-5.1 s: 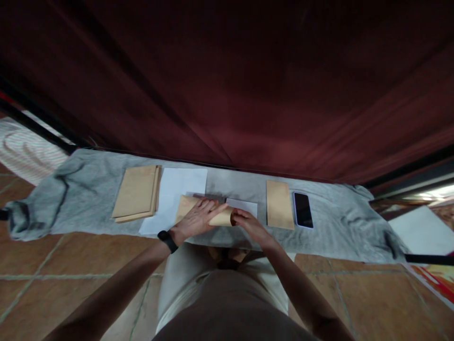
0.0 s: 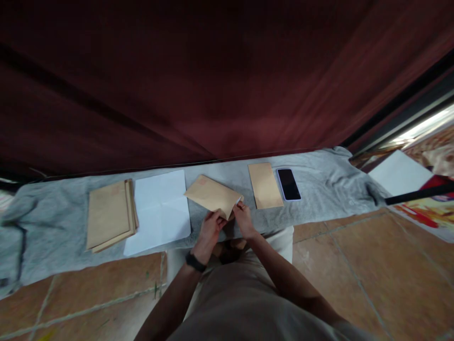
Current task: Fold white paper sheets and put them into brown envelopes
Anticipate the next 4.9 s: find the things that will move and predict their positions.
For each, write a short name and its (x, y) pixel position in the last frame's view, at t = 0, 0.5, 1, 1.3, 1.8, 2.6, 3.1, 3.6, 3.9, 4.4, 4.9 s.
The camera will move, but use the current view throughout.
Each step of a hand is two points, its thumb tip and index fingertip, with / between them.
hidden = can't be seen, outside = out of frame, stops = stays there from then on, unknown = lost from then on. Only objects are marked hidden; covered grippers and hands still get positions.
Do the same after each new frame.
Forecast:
left hand: (222, 210)/(220, 211) (212, 204)/(208, 205) (209, 205)/(207, 206) (205, 205)/(205, 207) (203, 209)/(201, 203) (218, 220)/(220, 211) stops
right hand: (231, 204)/(227, 205) (228, 206)/(228, 208) (232, 213)/(229, 213) (239, 212)/(232, 209) (231, 211)/(223, 205) (233, 213)/(224, 210) (228, 210)/(224, 210) (225, 211)/(218, 208) (225, 210)/(218, 205) (226, 209)/(219, 204) (228, 211)/(224, 212)

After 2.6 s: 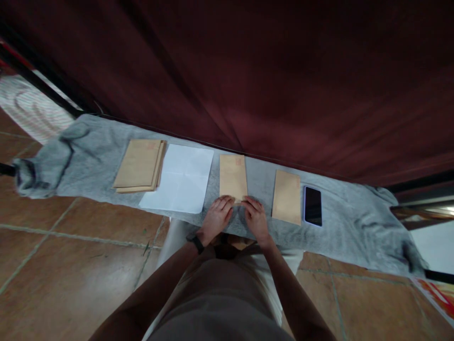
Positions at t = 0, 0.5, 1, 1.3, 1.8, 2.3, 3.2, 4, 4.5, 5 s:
left hand: (232, 210)/(236, 202) (231, 208)/(237, 202) (229, 212)/(237, 205) (230, 211)/(236, 206) (231, 210)/(235, 207) (231, 209)/(235, 205) (236, 221)/(239, 211) (231, 219)/(234, 207) (230, 218)/(236, 204) (224, 206)/(226, 197)
right hand: (248, 210)/(240, 203) (244, 205)/(239, 203) (242, 205)/(235, 198) (241, 203)/(236, 196) (242, 203)/(237, 195) (244, 206)/(239, 205) (239, 214)/(235, 204) (236, 218)/(236, 205) (235, 216)/(234, 203) (239, 216)/(241, 203)

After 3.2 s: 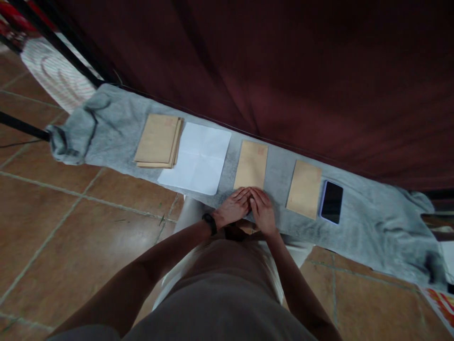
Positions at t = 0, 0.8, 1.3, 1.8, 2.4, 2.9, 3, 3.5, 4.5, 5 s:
brown envelope: (251, 168) (253, 166) (253, 166) (254, 166) (260, 158) (263, 172) (262, 172) stops
left hand: (249, 207)/(253, 197) (244, 204)/(248, 192) (244, 202)/(251, 190) (238, 191)/(241, 182) (263, 189)/(263, 170) (250, 188)/(248, 191) (248, 187)/(247, 191) (244, 188)/(241, 182) (249, 208)/(254, 199) (266, 204)/(271, 190)
right hand: (253, 200)/(249, 190) (250, 203)/(250, 191) (248, 201)/(248, 189) (253, 202)/(255, 190) (260, 189)/(255, 186) (255, 193)/(252, 195) (254, 195)/(250, 196) (252, 206)/(252, 194) (255, 206)/(256, 193) (255, 210)/(255, 198)

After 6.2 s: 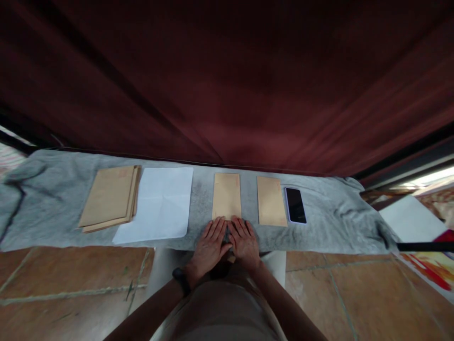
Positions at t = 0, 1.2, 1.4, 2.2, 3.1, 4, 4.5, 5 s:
left hand: (230, 244)/(227, 223) (231, 242)/(230, 225) (231, 243)/(230, 225) (225, 231)/(226, 219) (226, 216)/(228, 227) (228, 239)/(226, 220) (227, 243)/(219, 220) (225, 242)/(214, 220)
right hand: (230, 236)/(228, 223) (233, 236)/(231, 222) (235, 236)/(232, 222) (238, 220)/(238, 218) (233, 217)/(231, 220) (227, 231)/(224, 219) stops

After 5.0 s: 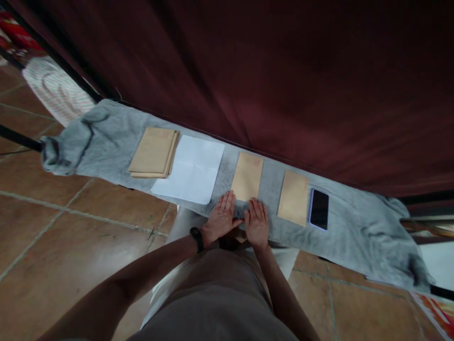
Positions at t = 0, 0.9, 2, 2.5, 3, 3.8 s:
brown envelope: (248, 177) (247, 177) (247, 178) (249, 176) (251, 175) (255, 183)
left hand: (241, 220)/(235, 197) (244, 219)/(245, 199) (241, 219)/(238, 198) (233, 201)/(235, 191) (243, 192)/(240, 180) (249, 202)/(245, 198)
right hand: (247, 212)/(248, 201) (245, 210)/(245, 199) (251, 213)/(253, 201) (242, 212)/(244, 199) (245, 207)/(249, 193) (262, 200)/(258, 205)

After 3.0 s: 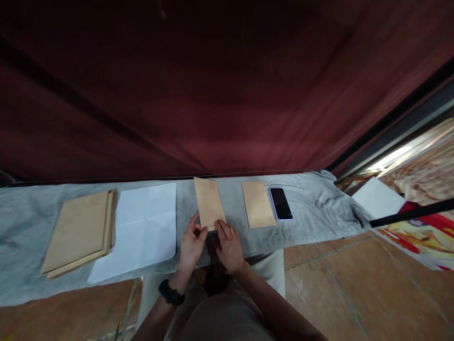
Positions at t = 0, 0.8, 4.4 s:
brown envelope: (210, 204) (216, 210) (215, 213)
left hand: (207, 226)/(201, 214) (216, 232)/(213, 229) (216, 245)/(218, 234)
right hand: (217, 238)/(215, 222) (228, 224)/(227, 229) unknown

